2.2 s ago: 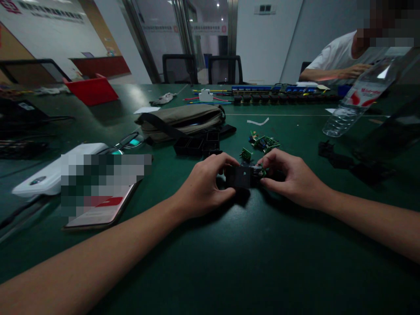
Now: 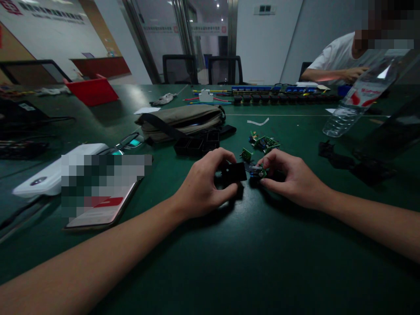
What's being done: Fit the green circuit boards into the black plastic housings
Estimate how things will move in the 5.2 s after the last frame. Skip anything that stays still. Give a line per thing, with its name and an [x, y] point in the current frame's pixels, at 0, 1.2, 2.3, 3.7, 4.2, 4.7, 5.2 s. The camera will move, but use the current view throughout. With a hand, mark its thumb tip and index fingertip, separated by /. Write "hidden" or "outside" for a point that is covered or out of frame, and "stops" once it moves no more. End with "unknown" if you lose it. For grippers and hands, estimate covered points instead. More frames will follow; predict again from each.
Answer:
right hand: [262, 182]/[264, 172] [262, 182]/[263, 172] [262, 180]/[250, 167] [261, 180]/[253, 165] [260, 180]/[255, 168] stops

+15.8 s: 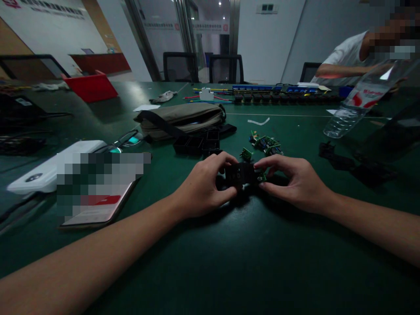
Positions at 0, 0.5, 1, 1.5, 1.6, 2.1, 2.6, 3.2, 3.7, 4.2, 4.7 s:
right hand: [261, 185]/[254, 170] [262, 184]/[259, 171] [261, 186]/[259, 171] [260, 187]/[259, 172] [260, 187]/[259, 172] [263, 185]/[263, 173] [263, 184]/[265, 171] [265, 186]/[275, 178] [262, 189]/[266, 177] [264, 191]/[256, 178] [262, 197]/[253, 172]

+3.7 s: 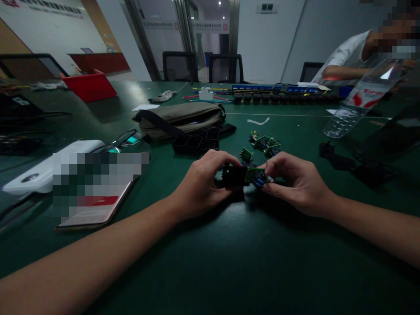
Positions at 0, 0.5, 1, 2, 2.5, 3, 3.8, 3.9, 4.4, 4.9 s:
right hand: [262, 190]/[265, 177] [264, 192]/[255, 178] [262, 198]/[253, 173] [263, 185]/[256, 168] [261, 182]/[255, 167] [261, 182]/[255, 168] stops

